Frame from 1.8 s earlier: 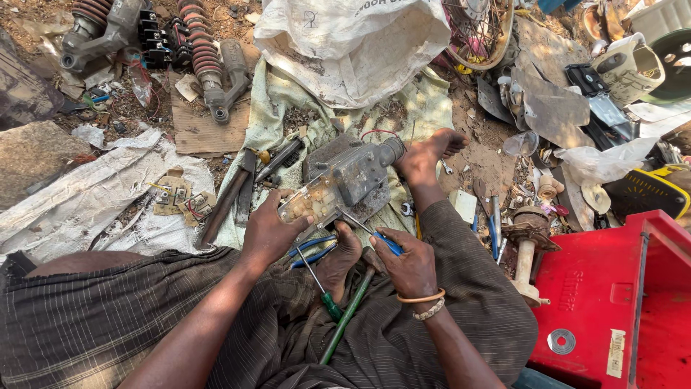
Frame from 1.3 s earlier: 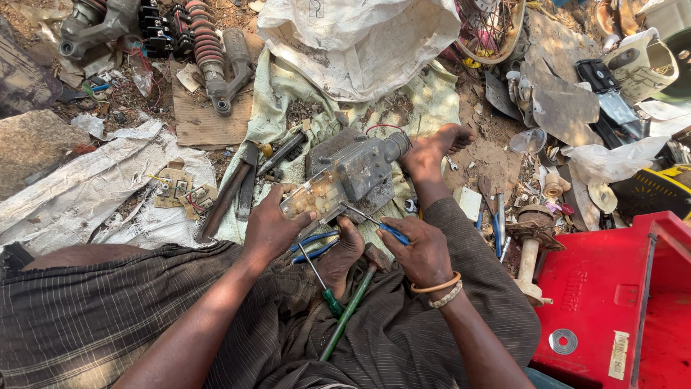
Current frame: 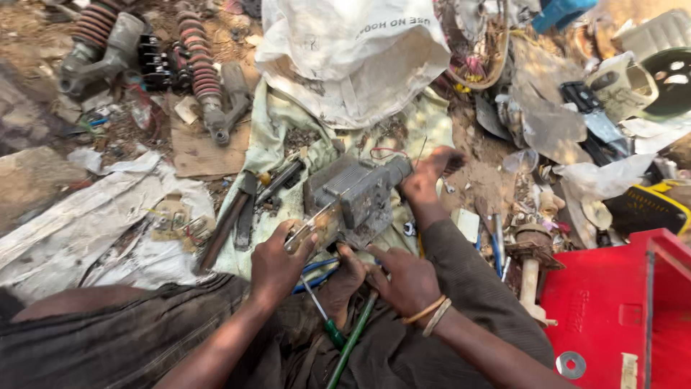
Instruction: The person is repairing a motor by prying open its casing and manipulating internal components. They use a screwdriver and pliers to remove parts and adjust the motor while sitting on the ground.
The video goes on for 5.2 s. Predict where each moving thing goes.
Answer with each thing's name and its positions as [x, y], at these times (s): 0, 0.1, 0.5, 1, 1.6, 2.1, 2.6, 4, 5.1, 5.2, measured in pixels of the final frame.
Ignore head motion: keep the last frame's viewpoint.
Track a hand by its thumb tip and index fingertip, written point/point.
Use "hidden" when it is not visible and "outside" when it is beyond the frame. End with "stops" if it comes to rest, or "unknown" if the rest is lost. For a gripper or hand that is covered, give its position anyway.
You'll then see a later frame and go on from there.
grey metal casing with clear cover: [347, 198] [346, 192] [346, 208] [356, 206] [346, 213] [357, 216] [361, 211] [356, 209] [358, 216] [364, 214]
blue-handled screwdriver: [375, 259] [379, 254] [375, 252] [380, 236] [379, 275] [399, 276] [390, 278] [387, 272] [398, 277] [400, 272]
left hand: [317, 231]/[300, 215] [315, 233]/[295, 219] [317, 244]/[297, 226] [323, 240]/[302, 221] [313, 252]/[293, 235] [323, 249]/[299, 227] [323, 253]/[303, 224] [318, 252]/[297, 225] [321, 253]/[299, 221] [323, 255]/[323, 221]
right hand: [368, 253]/[367, 230] [366, 252]/[362, 251] [373, 255]/[370, 250] [414, 212]/[425, 189] [373, 270]/[365, 277] [402, 281]/[413, 271] [394, 293]/[402, 283] [395, 283]/[400, 285] [410, 281]/[412, 278] [408, 283]/[414, 275]

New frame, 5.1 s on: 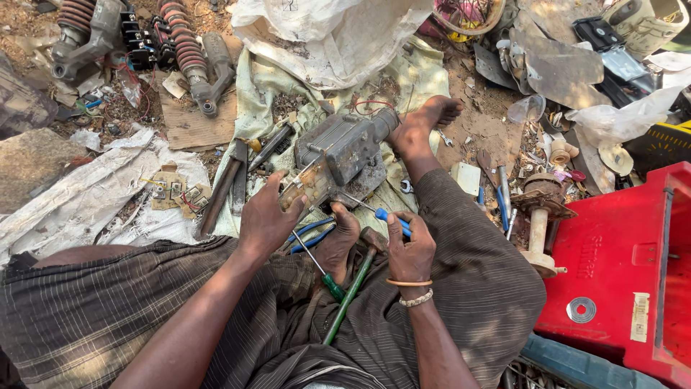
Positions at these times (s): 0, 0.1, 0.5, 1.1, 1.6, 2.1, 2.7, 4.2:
grey metal casing with clear cover: [338, 160] [340, 154] [343, 154] [345, 150] [344, 152] [343, 149] [339, 148] [324, 149]
blue-handled screwdriver: [380, 213] [380, 208] [376, 209] [371, 205] [369, 210] [369, 205] [364, 203] [394, 185]
left hand: [305, 196]/[283, 169] [306, 198]/[300, 163] [329, 188]/[328, 138] [330, 187]/[333, 143] [320, 181]/[329, 143] [319, 182]/[328, 145] [318, 180]/[327, 171] [310, 176]/[307, 178]
right hand: [390, 215]/[395, 214] [387, 216]/[395, 211] [384, 217]/[391, 210] [378, 219]/[389, 204] [375, 214]/[391, 211] [374, 218]/[377, 209] [373, 211]/[382, 207] [410, 196]/[404, 191]

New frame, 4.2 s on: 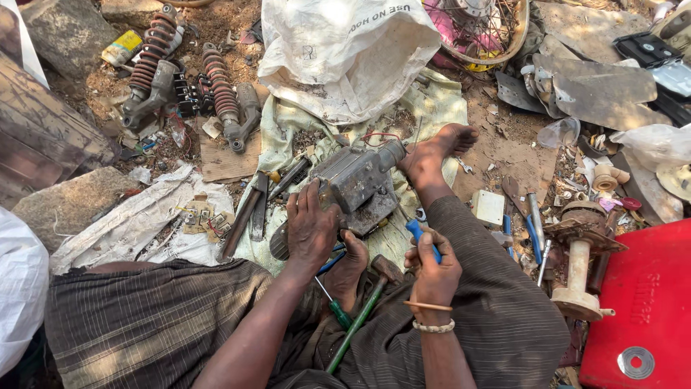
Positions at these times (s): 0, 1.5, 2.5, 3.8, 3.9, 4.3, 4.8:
grey metal casing with clear cover: [345, 188] [315, 176] [358, 172] [337, 179] [338, 168] [350, 163] [350, 162]
blue-handled screwdriver: [412, 225] [327, 120] outside [412, 231] [401, 227] [368, 195] [367, 193]
left hand: [331, 213]/[329, 215] [344, 210]/[342, 202] [348, 196]/[345, 190] [307, 193]/[282, 160] [332, 195]/[307, 154] [343, 184]/[325, 157] [339, 183]/[322, 160]
right hand: [428, 237]/[423, 231] [312, 135]/[306, 126] outside [408, 239]/[417, 220] [397, 236]/[405, 221] [365, 204]/[375, 192] [364, 200]/[372, 189]

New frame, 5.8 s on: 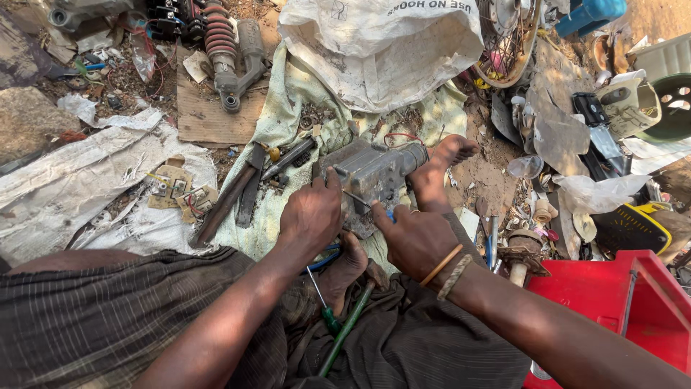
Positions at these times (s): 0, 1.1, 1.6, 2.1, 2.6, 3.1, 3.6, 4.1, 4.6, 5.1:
grey metal casing with clear cover: [363, 183] [356, 191] [358, 191] [360, 184] [357, 183] [357, 186] [352, 180] [347, 184] [335, 184] [339, 180]
blue-handled screwdriver: [383, 211] [387, 213] [387, 213] [385, 215] [381, 210] [382, 212] [369, 209] [422, 209] [427, 218] [431, 224]
left hand: [340, 218]/[326, 174] [340, 218]/[323, 173] [338, 216]/[324, 172] [339, 213]/[323, 169] [340, 216]/[320, 170] [339, 215]/[320, 168] [330, 200]/[332, 171] [316, 175]/[311, 173] [311, 174]/[304, 172] [311, 173]/[302, 168]
right hand: [390, 230]/[384, 205] [405, 211]/[414, 214] [392, 216]/[405, 217] [389, 226]/[404, 212] [391, 224]/[399, 208] [386, 227]/[392, 212] [383, 229]/[381, 214] [430, 224]/[437, 213] [437, 226]/[443, 217] [438, 233]/[443, 224]

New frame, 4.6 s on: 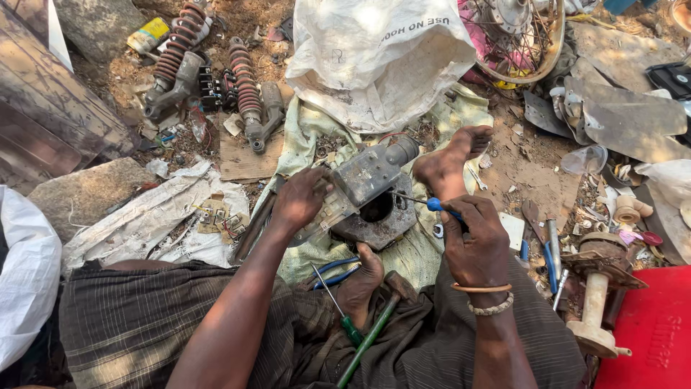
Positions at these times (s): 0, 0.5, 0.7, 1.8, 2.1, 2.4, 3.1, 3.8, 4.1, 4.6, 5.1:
grey metal casing with clear cover: [351, 187] [354, 183] [350, 179] [366, 193] [365, 190] [367, 192] [363, 194] [319, 193] [343, 176] [356, 171] [358, 171]
blue-handled screwdriver: [431, 203] [437, 209] [436, 210] [432, 210] [430, 209] [429, 212] [426, 211] [410, 199] [392, 213] [386, 208] [375, 208]
left hand: [334, 183]/[330, 183] [333, 181]/[327, 180] [331, 178]/[320, 179] [344, 198]/[339, 184] [348, 197]/[338, 185] [351, 193]/[336, 186] [344, 192]/[336, 175] [232, 224]/[215, 207] [349, 240]/[330, 188] [354, 236]/[371, 217] [357, 241]/[370, 220]
right hand: [442, 210]/[447, 200] [447, 218]/[451, 208] [446, 218]/[450, 208] [439, 217]/[442, 207] [438, 218]/[441, 207] [437, 218]/[441, 209] [436, 219]/[438, 208] [424, 200]/[450, 179] [407, 215]/[431, 187] [396, 206]/[415, 179] [384, 210]/[397, 185]

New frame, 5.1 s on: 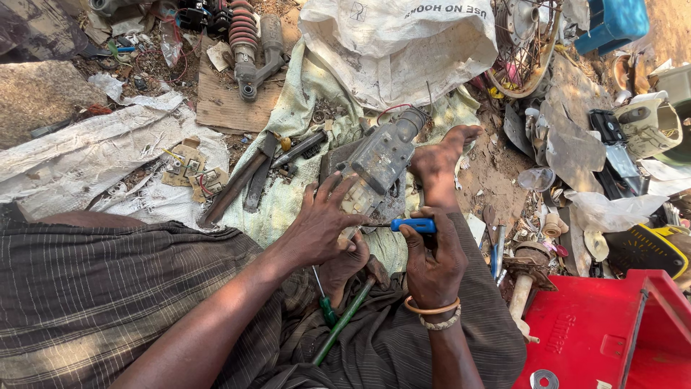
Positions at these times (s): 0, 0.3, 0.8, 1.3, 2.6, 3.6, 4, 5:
grey metal casing with clear cover: [370, 173] [368, 175] [371, 169] [383, 164] [390, 171] [391, 173] [384, 175] [387, 179]
blue-handled screwdriver: [394, 225] [397, 225] [397, 221] [386, 212] [381, 265] [396, 250] [398, 250] [385, 258]
left hand: [349, 244]/[365, 224] [353, 243]/[366, 223] [338, 211]/[318, 194] [342, 207]/[325, 189] [360, 230]/[350, 174] [355, 234]/[353, 173] [357, 234]/[348, 174] [360, 235]/[346, 182]
right hand: [404, 229]/[425, 208] [410, 226]/[430, 206] [456, 203]/[424, 217] [437, 203]/[409, 202] [386, 273]/[390, 264] [392, 247]/[393, 240] [393, 259]/[392, 242] [386, 274]/[385, 257]

